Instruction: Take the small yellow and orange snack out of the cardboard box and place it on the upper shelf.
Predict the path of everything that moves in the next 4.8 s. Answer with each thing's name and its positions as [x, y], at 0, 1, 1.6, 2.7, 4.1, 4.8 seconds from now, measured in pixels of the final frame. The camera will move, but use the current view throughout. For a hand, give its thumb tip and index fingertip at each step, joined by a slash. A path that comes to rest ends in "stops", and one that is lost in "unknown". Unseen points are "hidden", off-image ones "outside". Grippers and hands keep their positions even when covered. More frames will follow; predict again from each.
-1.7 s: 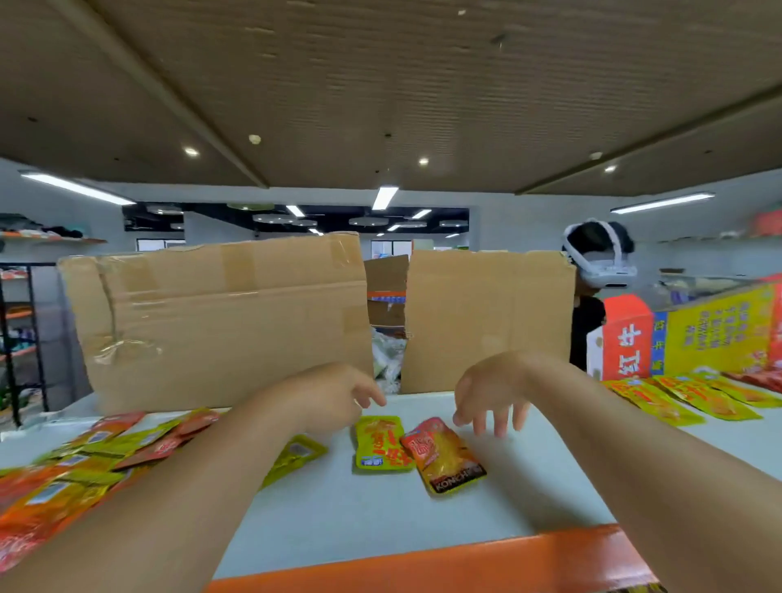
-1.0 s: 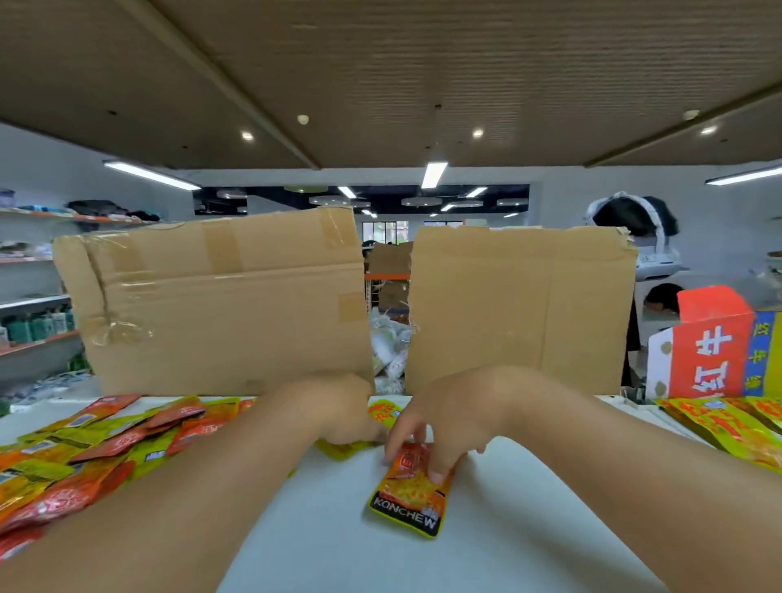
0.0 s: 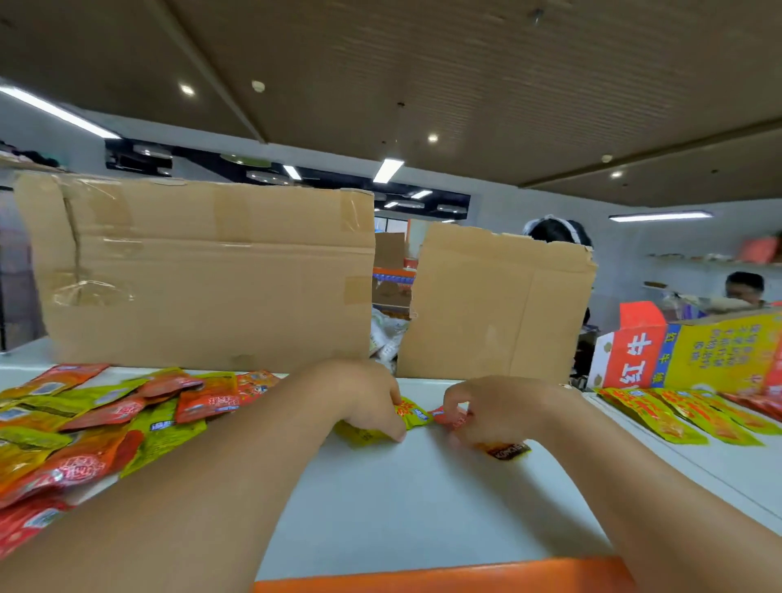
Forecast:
small yellow snack packet: [389, 421] [645, 386] outside outside outside outside
orange KONCHEW snack packet: [483, 437] outside outside outside outside outside
left hand: [406, 431]/[400, 400] [653, 406]/[654, 362] outside outside [774, 412]/[760, 415] outside
right hand: [453, 437]/[459, 429] outside outside outside outside outside

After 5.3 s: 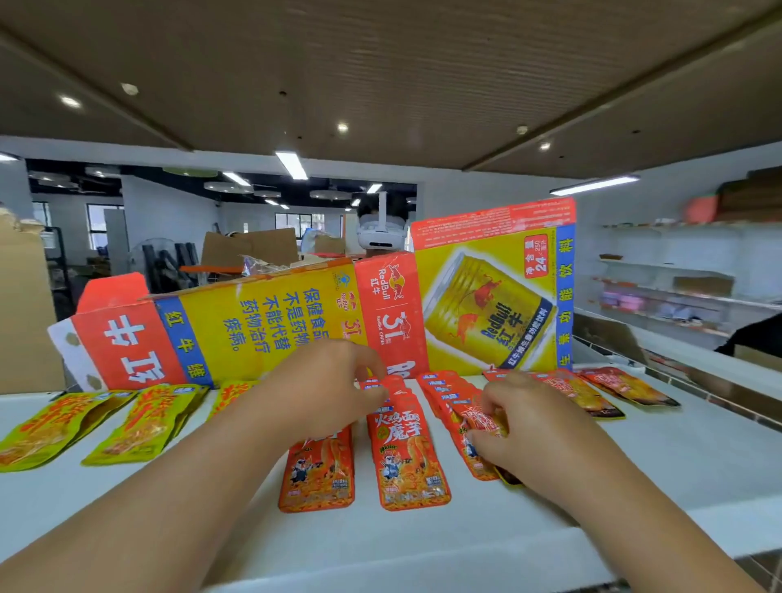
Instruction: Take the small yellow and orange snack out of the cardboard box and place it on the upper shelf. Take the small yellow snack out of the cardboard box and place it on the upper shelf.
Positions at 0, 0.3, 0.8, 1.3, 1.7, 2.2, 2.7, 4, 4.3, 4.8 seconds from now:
orange KONCHEW snack packet: [494, 440] [484, 441] [480, 447] [488, 423] stops
left hand: [389, 384]/[387, 373] [385, 385]/[385, 381] [392, 388]/[390, 386] [390, 400]/[393, 356] [190, 385]/[211, 329] outside unknown
right hand: [463, 428]/[490, 420] [449, 433]/[487, 428] [444, 434]/[488, 423] [442, 385]/[452, 346] [281, 370]/[305, 307] outside outside outside outside outside

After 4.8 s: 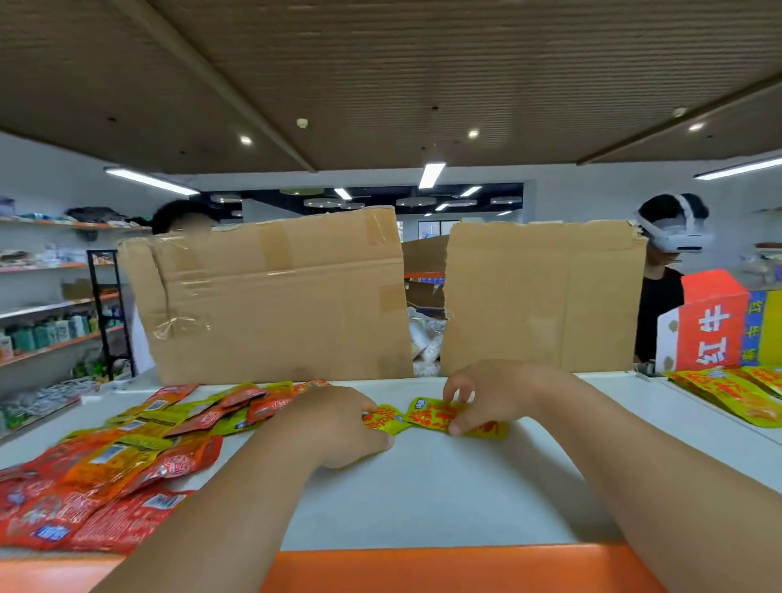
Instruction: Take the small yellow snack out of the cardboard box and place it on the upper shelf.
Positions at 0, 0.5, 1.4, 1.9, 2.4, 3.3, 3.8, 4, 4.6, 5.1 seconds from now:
small yellow snack packet: [380, 422] [377, 435] [699, 372] outside [772, 406] [766, 408] [768, 410] [770, 411] [774, 410] outside
small yellow snack packet: [452, 417] [451, 417] outside outside outside outside outside outside outside outside
left hand: [391, 436]/[374, 423] [385, 444]/[382, 403] [733, 388]/[689, 350] outside outside/[732, 372] outside/[713, 368] outside/[716, 370] outside/[717, 368] outside/[721, 372] outside/[778, 361]
right hand: [449, 430]/[444, 400] [450, 428]/[436, 401] outside outside outside outside outside outside outside outside

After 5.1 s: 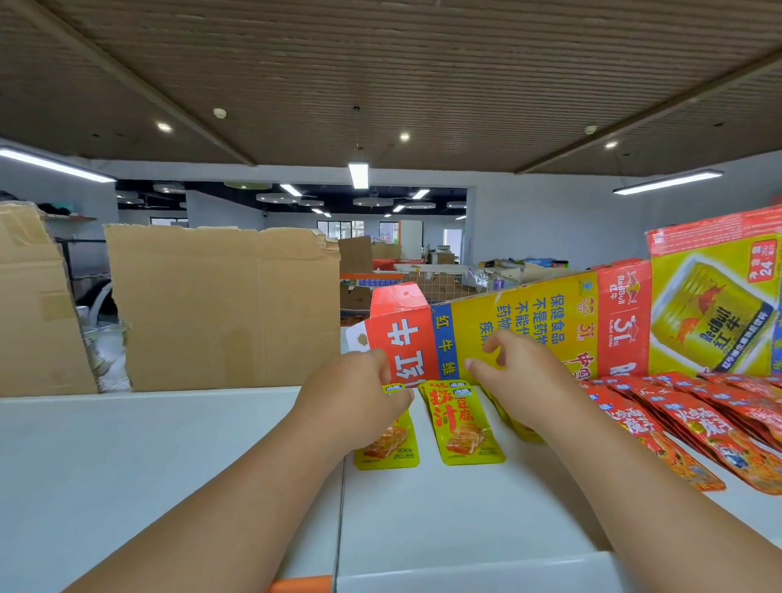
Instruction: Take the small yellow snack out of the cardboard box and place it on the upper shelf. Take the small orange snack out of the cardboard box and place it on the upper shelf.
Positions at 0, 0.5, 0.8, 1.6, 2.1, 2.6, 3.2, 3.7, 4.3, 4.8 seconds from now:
left hand: [412, 382]/[386, 380] [423, 398]/[410, 380] [384, 388]/[371, 364] outside outside outside outside outside outside outside
right hand: [465, 356]/[485, 348] [439, 362]/[449, 352] [404, 380]/[403, 353] outside outside outside outside outside outside outside

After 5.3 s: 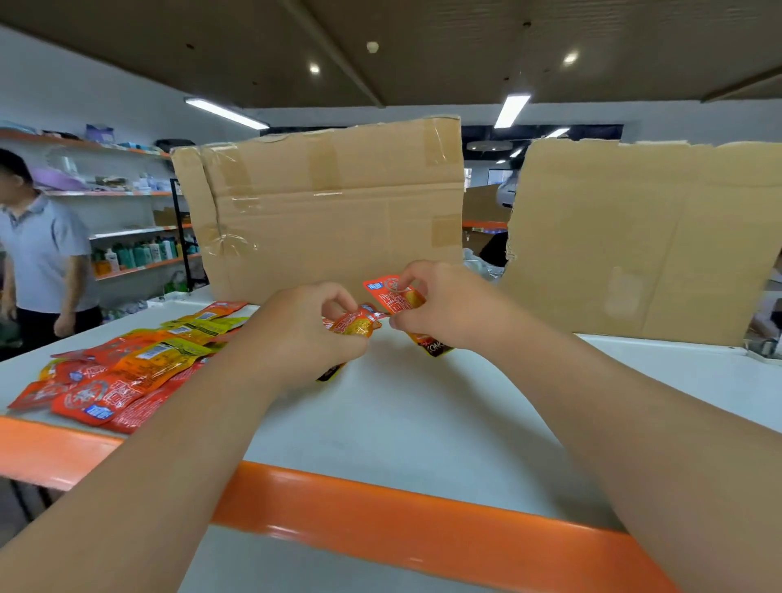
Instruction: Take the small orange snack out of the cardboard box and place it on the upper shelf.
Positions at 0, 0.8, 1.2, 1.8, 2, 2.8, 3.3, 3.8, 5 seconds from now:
orange KONCHEW snack packet: [348, 333] [712, 283] outside hidden hidden outside outside outside outside
orange KONCHEW snack packet: [408, 312] outside hidden hidden hidden hidden outside outside outside
left hand: [366, 339]/[359, 318] [737, 297]/[730, 261] outside unknown
right hand: [389, 316]/[396, 288] outside unknown

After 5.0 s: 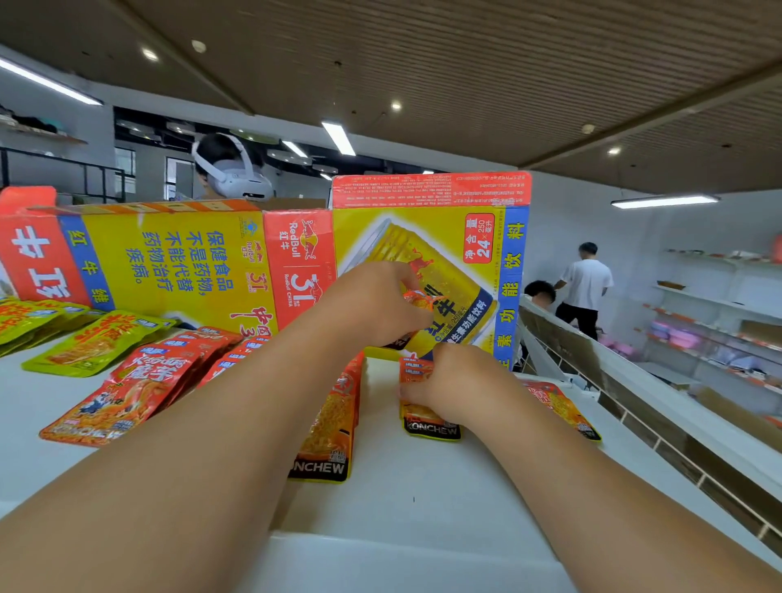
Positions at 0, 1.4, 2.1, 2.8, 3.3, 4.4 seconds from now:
orange KONCHEW snack packet: [415, 309] [496, 329] [491, 408] stops
left hand: [430, 311]/[420, 286] [458, 343]/[483, 310] [451, 363]/[456, 342] [447, 358]/[451, 338] [451, 358]/[453, 338] [451, 362]/[457, 345]
right hand: [403, 382]/[435, 375] [476, 334]/[495, 333] [459, 380]/[496, 385] [455, 390]/[491, 387] [463, 379]/[498, 387] [506, 359]/[476, 349]

